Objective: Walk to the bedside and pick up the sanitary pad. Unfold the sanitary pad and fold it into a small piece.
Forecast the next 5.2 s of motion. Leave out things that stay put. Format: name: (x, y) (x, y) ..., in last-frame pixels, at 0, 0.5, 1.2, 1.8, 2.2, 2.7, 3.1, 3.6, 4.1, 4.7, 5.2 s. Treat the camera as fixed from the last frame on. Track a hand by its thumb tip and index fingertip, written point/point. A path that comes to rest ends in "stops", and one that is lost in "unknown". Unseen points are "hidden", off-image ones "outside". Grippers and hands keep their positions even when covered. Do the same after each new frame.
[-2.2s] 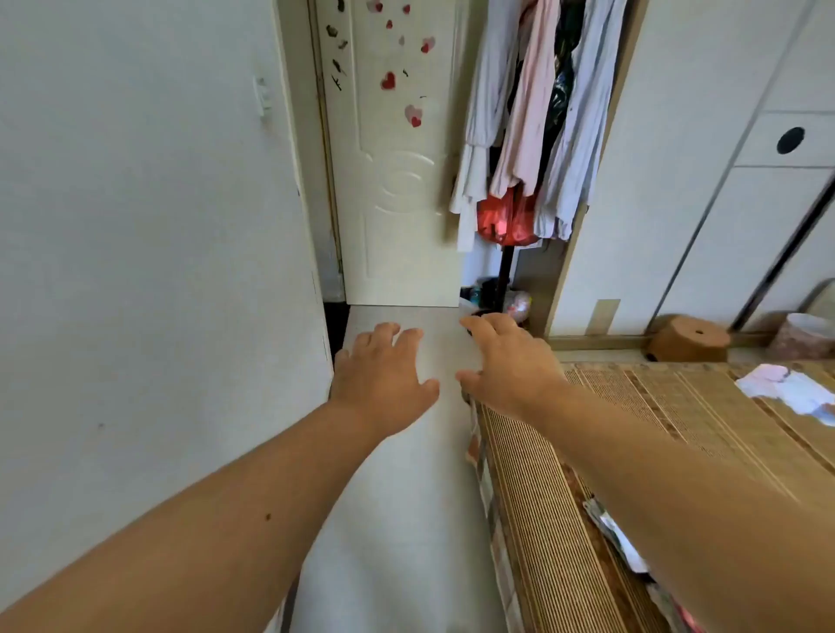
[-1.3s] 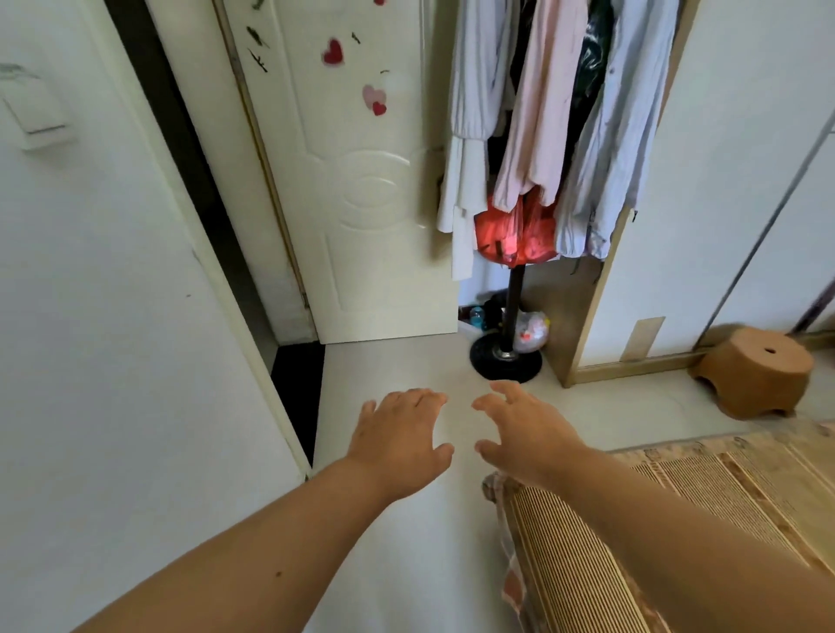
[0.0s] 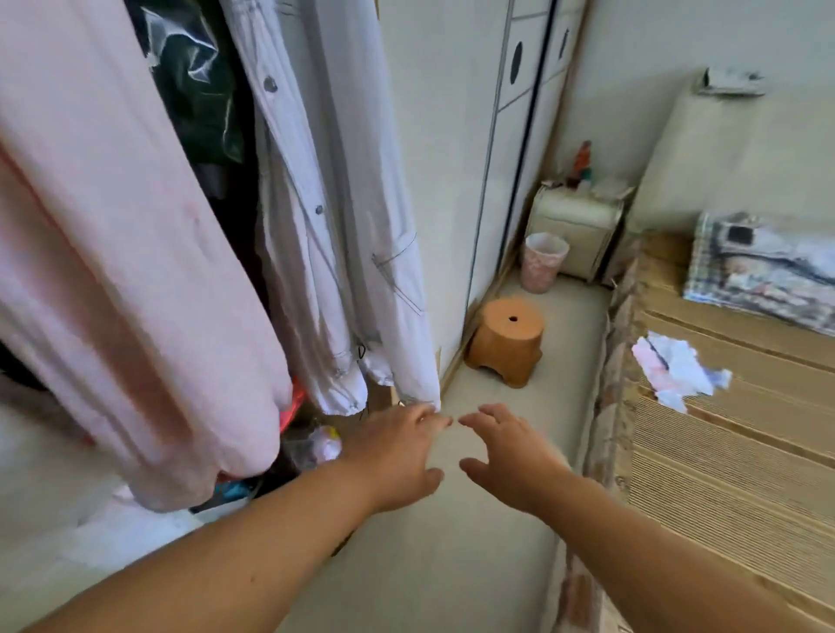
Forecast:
left hand: (443, 469)/(449, 409) (580, 352)/(593, 319) (668, 235)/(682, 224) (762, 242)/(787, 238) (816, 264)/outside (810, 266)/outside (769, 324)/(794, 329) (715, 346)/(740, 349) (673, 311)/(698, 310) (686, 347)/(708, 349) (691, 352)/(692, 354)
right hand: (456, 459)/(455, 412) (590, 355)/(601, 334) (684, 245)/(695, 238) (767, 253)/(793, 249) (823, 272)/outside (803, 278)/outside (755, 336)/(790, 339) (713, 355)/(741, 355) (681, 320)/(706, 317) (693, 377)/(708, 382) (694, 384)/(690, 384)

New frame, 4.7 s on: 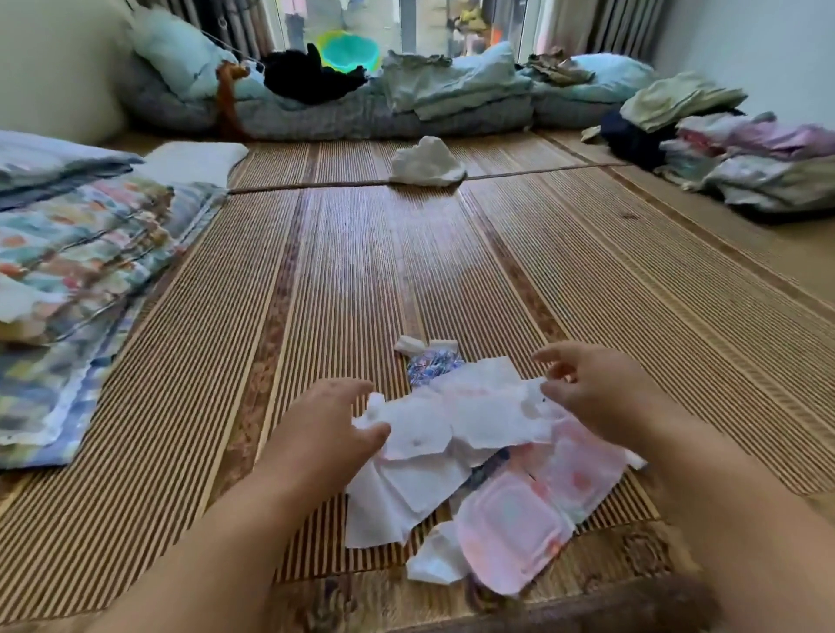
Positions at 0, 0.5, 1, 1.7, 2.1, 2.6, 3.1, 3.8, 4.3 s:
pink and white pad: (457, 418) (452, 414) (451, 417) (446, 402) (452, 408) (434, 412) (442, 409) (445, 407) (454, 408)
left hand: (390, 419)/(374, 369) (381, 412)/(374, 411) (377, 383)/(363, 420) (350, 372)/(362, 380) (341, 405)/(344, 393) (343, 375)/(351, 376) (384, 378)/(390, 375) (408, 383)/(411, 376) (387, 381)/(382, 363)
right hand: (534, 384)/(526, 354) (507, 391)/(526, 396) (525, 377)/(530, 397) (552, 352)/(553, 363) (562, 342)/(565, 357) (455, 353)/(462, 371) (479, 363)/(470, 358) (457, 414)/(464, 346) (538, 374)/(531, 375)

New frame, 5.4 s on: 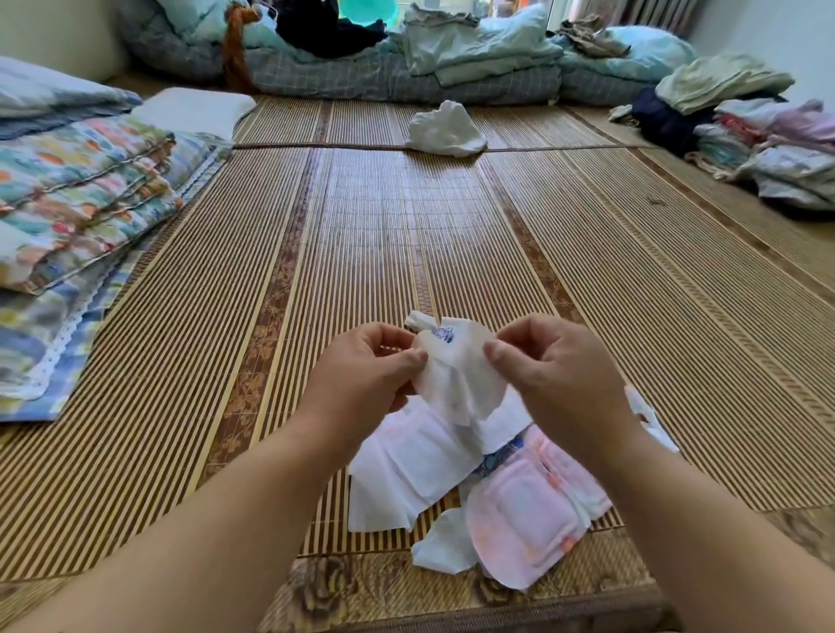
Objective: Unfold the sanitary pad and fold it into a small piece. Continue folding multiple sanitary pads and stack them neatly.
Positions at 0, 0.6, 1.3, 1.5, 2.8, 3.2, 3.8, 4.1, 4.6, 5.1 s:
pink and white pad: (458, 372) (436, 390) (582, 327) (572, 327) hidden hidden hidden hidden (557, 322) (557, 322)
pink and white pad: (437, 450) (437, 450) (437, 450) (437, 450) (462, 426) (492, 415) (490, 415) (489, 415) (453, 392) (436, 394)
left hand: (422, 349)/(424, 343) (436, 382)/(446, 363) (444, 391)/(455, 367) (442, 395)/(453, 371) (393, 464)/(386, 451) (384, 423)/(379, 427) (392, 520)/(374, 478) (369, 473)/(360, 479) (329, 399)/(331, 369) (363, 384)/(364, 336)
right hand: (483, 344)/(487, 359) (432, 370)/(422, 365) (601, 334)/(614, 319) (598, 332)/(623, 319) (584, 315)/(558, 313) (626, 303)/(599, 308) (624, 301)/(599, 305) (622, 301)/(592, 300) (580, 329)/(565, 328) (487, 380)/(475, 370)

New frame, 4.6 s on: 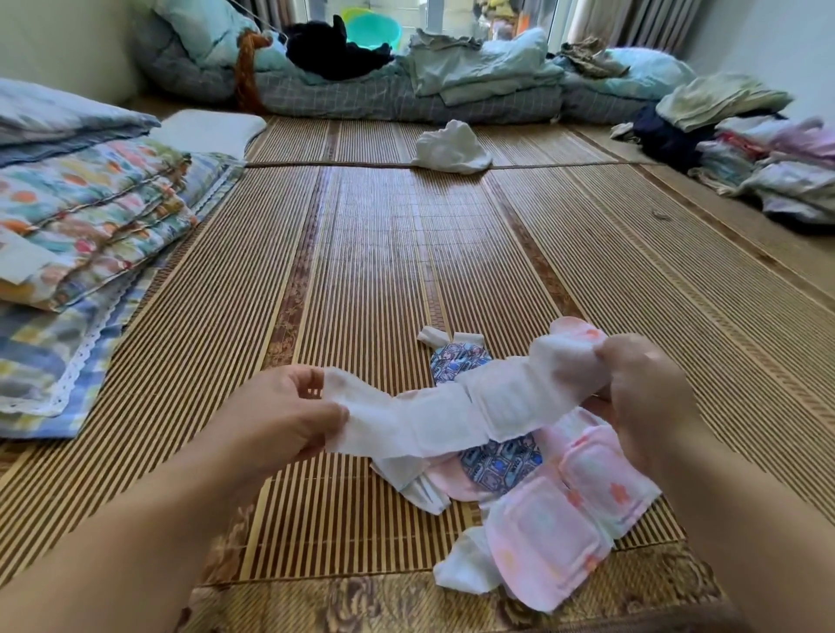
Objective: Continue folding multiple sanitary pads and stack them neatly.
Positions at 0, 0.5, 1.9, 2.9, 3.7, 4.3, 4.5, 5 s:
pink and white pad: (472, 409) (452, 410) (472, 410) (473, 405) (492, 379) (474, 412) (488, 385) (579, 335)
left hand: (348, 416)/(349, 386) (382, 401)/(381, 352) (383, 401)/(376, 387) (411, 424)/(399, 384) (434, 383)/(428, 380) (445, 395)/(463, 384) (450, 373)/(456, 345) (443, 402)/(445, 366)
right hand: (597, 344)/(582, 344) (504, 396)/(491, 386) (524, 399)/(545, 408) (547, 377)/(558, 392) (558, 347)/(558, 356) (443, 441)/(458, 403) (476, 385)/(476, 380) (590, 329)/(605, 327)

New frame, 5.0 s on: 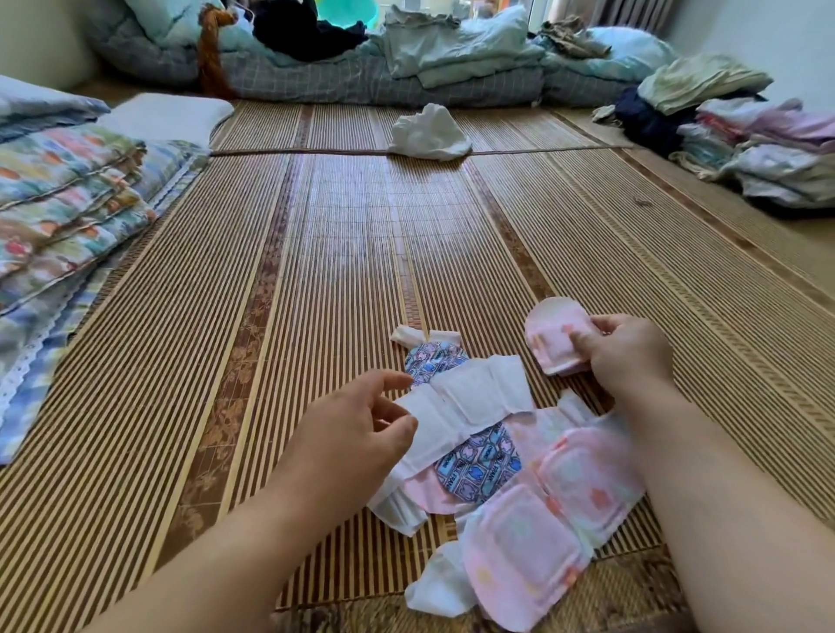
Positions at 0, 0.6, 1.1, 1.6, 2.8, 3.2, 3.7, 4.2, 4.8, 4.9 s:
pink and white pad: (453, 407) (453, 407) (444, 407) (441, 416) (405, 416) (396, 426) (393, 430) (401, 425) (397, 419) (398, 400)
left hand: (415, 410)/(417, 371) (396, 468)/(350, 412) (362, 419)/(352, 428) (329, 423)/(365, 383) (302, 406)/(330, 378) (315, 408)/(330, 382) (360, 410)/(375, 377) (324, 403)/(292, 438) (316, 421)/(308, 437) (325, 411)/(319, 425)
right hand: (570, 324)/(586, 321) (475, 387)/(505, 386) (540, 364)/(537, 379) (562, 355)/(536, 341) (500, 372)/(505, 380) (449, 399)/(454, 361) (441, 410)/(415, 365) (466, 392)/(488, 400) (475, 376)/(481, 388) (477, 352)/(480, 362)

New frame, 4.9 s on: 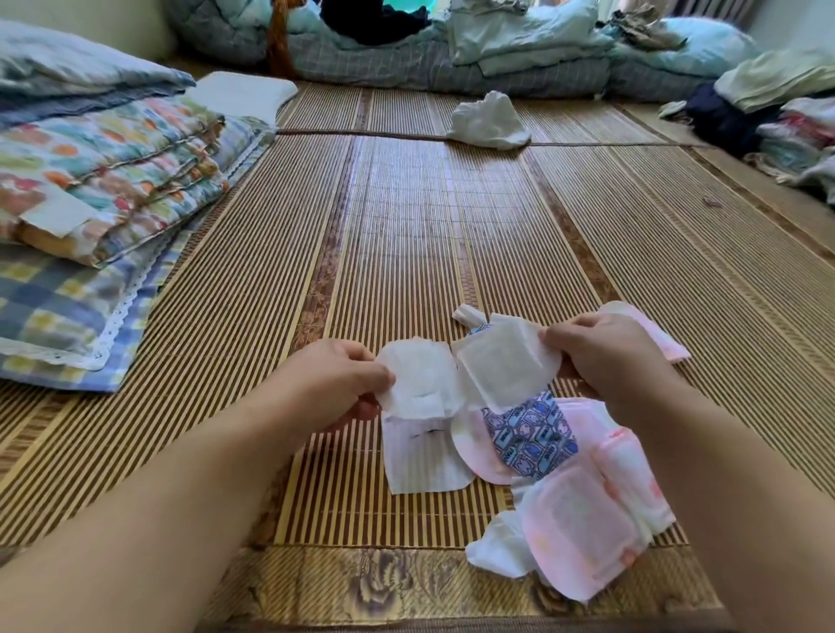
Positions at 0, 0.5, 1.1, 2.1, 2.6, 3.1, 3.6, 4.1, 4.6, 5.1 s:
pink and white pad: (461, 373) (456, 369) (521, 322) (606, 332) (656, 339) stops
blue patterned pad: (527, 428) (527, 428) (527, 428) (527, 428) (526, 399) (509, 393) (482, 386) (451, 344) (464, 296) (576, 367)
left hand: (394, 375)/(388, 387) (459, 367)/(444, 330) (471, 347)/(464, 310) (462, 406)/(458, 369) (477, 424)/(471, 387) (472, 397)/(464, 366) (468, 343)/(447, 326) (430, 305)/(454, 286) (339, 287)/(346, 286) (343, 353)/(359, 340)
right hand: (542, 334)/(546, 344) (457, 354)/(455, 347) (535, 339)/(523, 336) (558, 332)/(562, 322) (490, 395)/(536, 384) (471, 372)/(524, 360) (487, 350)/(452, 318) (468, 387)/(456, 303) (567, 308)/(555, 300) (647, 274)/(631, 285)

